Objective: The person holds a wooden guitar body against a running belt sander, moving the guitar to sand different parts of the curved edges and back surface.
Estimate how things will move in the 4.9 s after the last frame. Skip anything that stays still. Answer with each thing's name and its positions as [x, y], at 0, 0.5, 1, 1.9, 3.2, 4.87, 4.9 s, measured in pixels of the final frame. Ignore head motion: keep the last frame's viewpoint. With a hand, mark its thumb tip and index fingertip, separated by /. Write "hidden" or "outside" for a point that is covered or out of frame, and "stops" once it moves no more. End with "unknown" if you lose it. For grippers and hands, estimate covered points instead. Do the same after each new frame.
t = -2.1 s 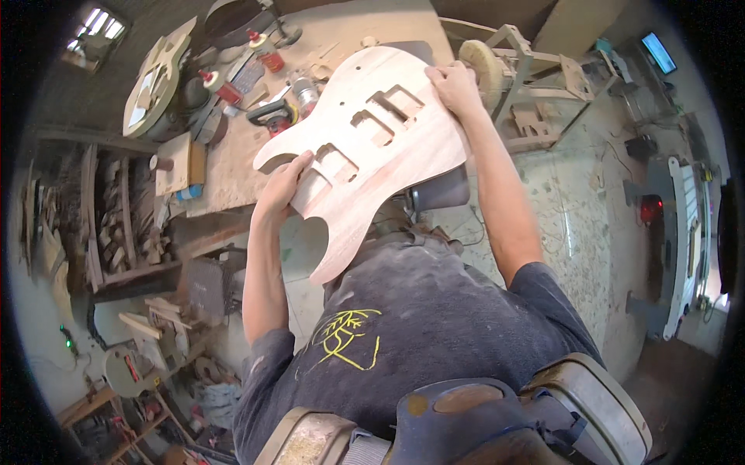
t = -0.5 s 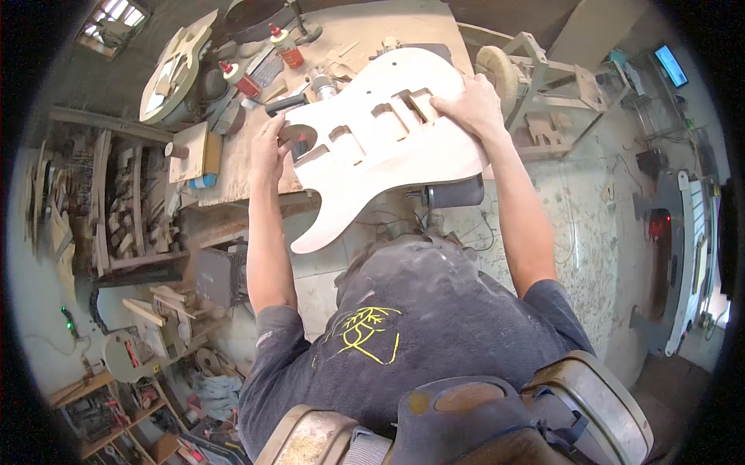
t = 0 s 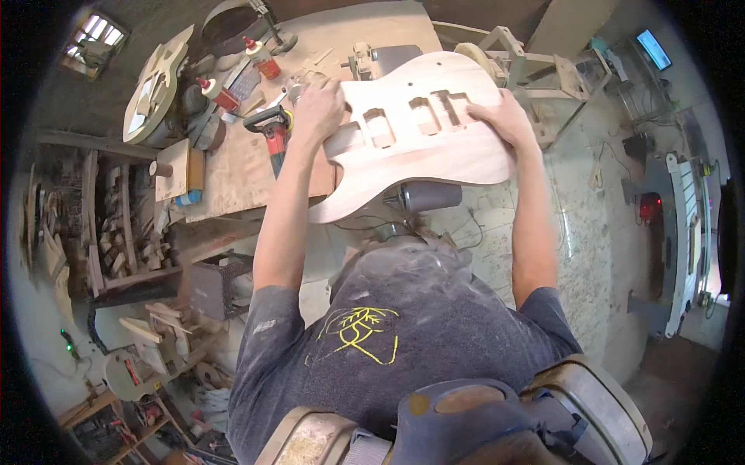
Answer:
unfinished wooden guitar body: [407, 130] [467, 115] [475, 109] [374, 146] [337, 158] [440, 125] [444, 124]
left hand: [340, 90]/[337, 82] [416, 66]/[407, 55] [423, 64]/[410, 53] [332, 113]/[313, 119] [293, 132]/[290, 130] [406, 80]/[403, 66] [414, 79]/[410, 65]
right hand: [474, 108]/[494, 95] [536, 100]/[534, 96] [534, 86]/[534, 86] [427, 104]/[447, 77] [380, 107]/[403, 72] [503, 114]/[528, 106] [509, 114]/[531, 107]

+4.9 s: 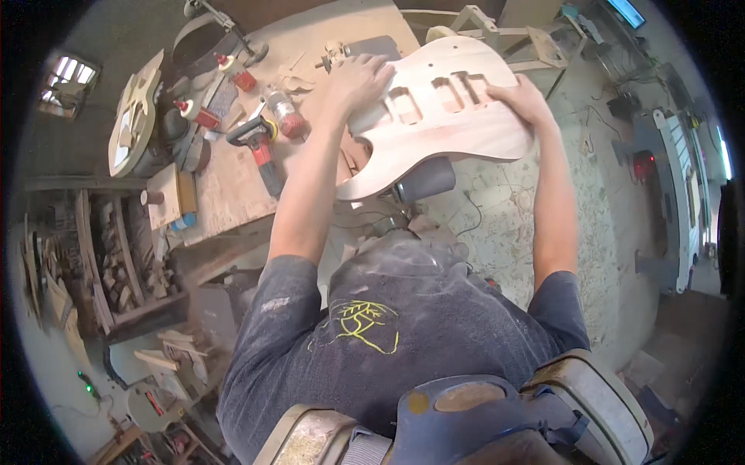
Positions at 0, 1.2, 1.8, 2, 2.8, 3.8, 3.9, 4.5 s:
unfinished wooden guitar body: [426, 110] [412, 106] [345, 153] [338, 166] [348, 158] [402, 113] [411, 108] [456, 87]
left hand: [389, 70]/[383, 57] [372, 70]/[361, 61] [303, 133]/[290, 133] [295, 147]/[283, 122] [300, 139]/[292, 115] [342, 80]/[336, 65] [356, 72]/[350, 57] [408, 49]/[395, 36]
right hand: [490, 91]/[511, 81] [472, 76]/[493, 60] [390, 95]/[403, 65] [373, 102]/[383, 67] [381, 95]/[393, 60] [464, 87]/[491, 75] [476, 86]/[498, 76] [511, 70]/[522, 60]

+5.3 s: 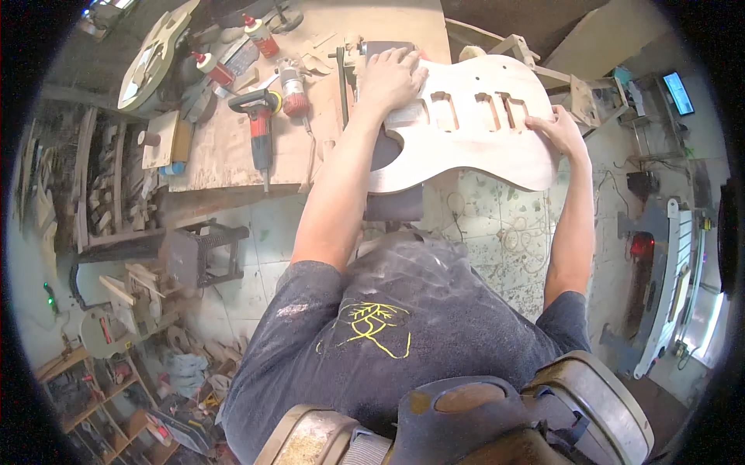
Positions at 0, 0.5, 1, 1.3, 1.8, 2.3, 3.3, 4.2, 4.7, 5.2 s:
unfinished wooden guitar body: [466, 122] [393, 129] [321, 141] [301, 139] [328, 131] [302, 139] [316, 133] [337, 138] [365, 143] [314, 140]
left hand: [422, 71]/[413, 51] [354, 78]/[339, 74] [304, 92]/[301, 91] [289, 87]/[281, 94] [310, 80]/[298, 86] [284, 84]/[279, 89] [303, 85]/[300, 83] [307, 92]/[304, 90] [337, 92]/[332, 91] [302, 88]/[295, 85]
right hand: [527, 122]/[547, 111] [472, 120]/[498, 122] [394, 109]/[427, 92] [375, 111]/[413, 92] [394, 102]/[427, 82] [369, 107]/[409, 80] [382, 107]/[410, 94] [394, 105]/[423, 75] [421, 112]/[448, 92] [386, 112]/[427, 94]

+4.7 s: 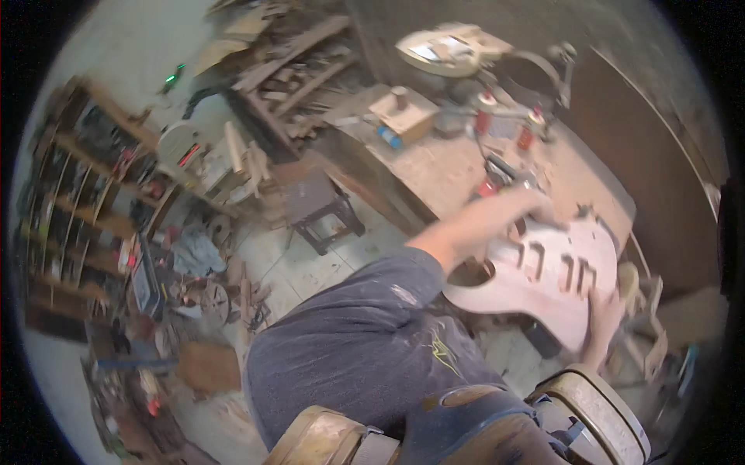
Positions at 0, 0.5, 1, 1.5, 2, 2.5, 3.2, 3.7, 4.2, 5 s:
unfinished wooden guitar body: [545, 277] [524, 244] [563, 277] [595, 301] [605, 311] [588, 295] [533, 251] [511, 228] [525, 240] [566, 260]
left hand: [566, 232]/[555, 222] [551, 205]/[538, 193] [580, 234]/[571, 221] [608, 258]/[615, 240] [617, 267]/[622, 248] [598, 253]/[602, 230] [556, 214]/[540, 204] [534, 184]/[514, 179] [549, 195]/[532, 189] [584, 220]/[570, 229]
right hand: [591, 290]/[611, 289] [580, 273]/[604, 281] [604, 312]/[618, 325] [626, 335]/[637, 343] [633, 339]/[643, 346] [620, 328]/[635, 335] [586, 282]/[600, 293] [570, 255]/[591, 262] [581, 268]/[599, 274] [661, 257]/[675, 267]

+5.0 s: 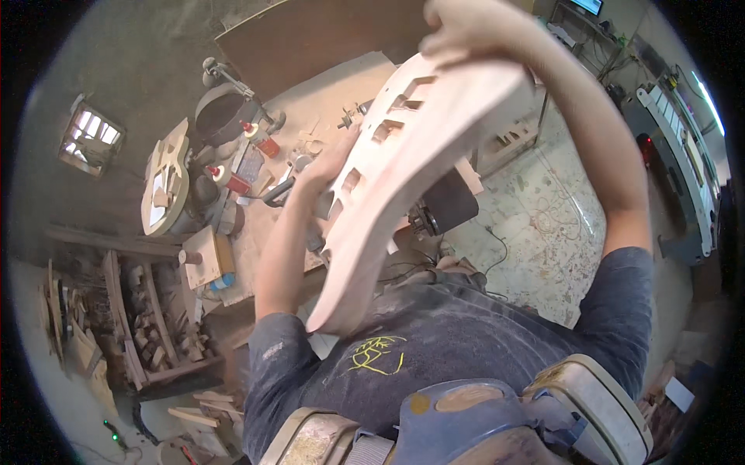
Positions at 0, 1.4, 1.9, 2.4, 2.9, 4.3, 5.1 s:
unfinished wooden guitar body: [390, 169] [280, 140] [359, 81] [390, 78] [390, 64] [388, 52] [389, 50]
left hand: [361, 129]/[368, 144] [312, 94]/[356, 58] [230, 101]/[278, 62] [220, 107]/[251, 94] [244, 98]/[268, 89] [261, 101]/[278, 88] [265, 95]/[293, 81]
right hand: [428, 57]/[449, 40] [394, 240]/[354, 268] [471, 190]/[422, 178] [493, 133]/[457, 114] [485, 98]/[471, 105] [500, 31]/[473, 71] [491, 51]/[481, 79]

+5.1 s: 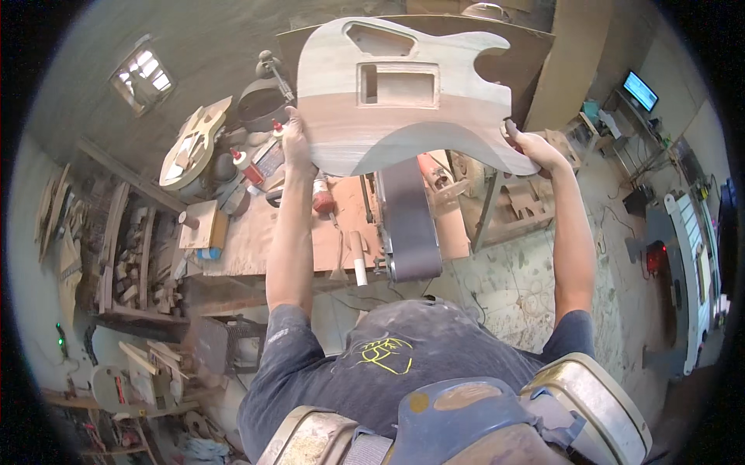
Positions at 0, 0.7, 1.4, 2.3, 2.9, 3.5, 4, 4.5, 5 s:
unfinished wooden guitar body: [410, 98] [403, 96] [405, 204] [368, 214] [345, 225] [335, 225] [346, 222] [369, 211] [433, 209]
left hand: [289, 108]/[319, 102] [283, 106]/[305, 95] [319, 205]/[322, 181] [296, 239]/[296, 213] [274, 221]/[278, 225] [265, 210]/[270, 218] [282, 207]/[278, 206] [325, 209]/[291, 186] [387, 194]/[355, 167]
right hand: [508, 120]/[495, 146] [504, 127]/[499, 136] [485, 123]/[488, 130] [410, 136]/[420, 132] [392, 144]/[398, 140] [390, 143]/[397, 138] [401, 143]/[409, 138] [433, 144]/[438, 138] [502, 157]/[502, 154]

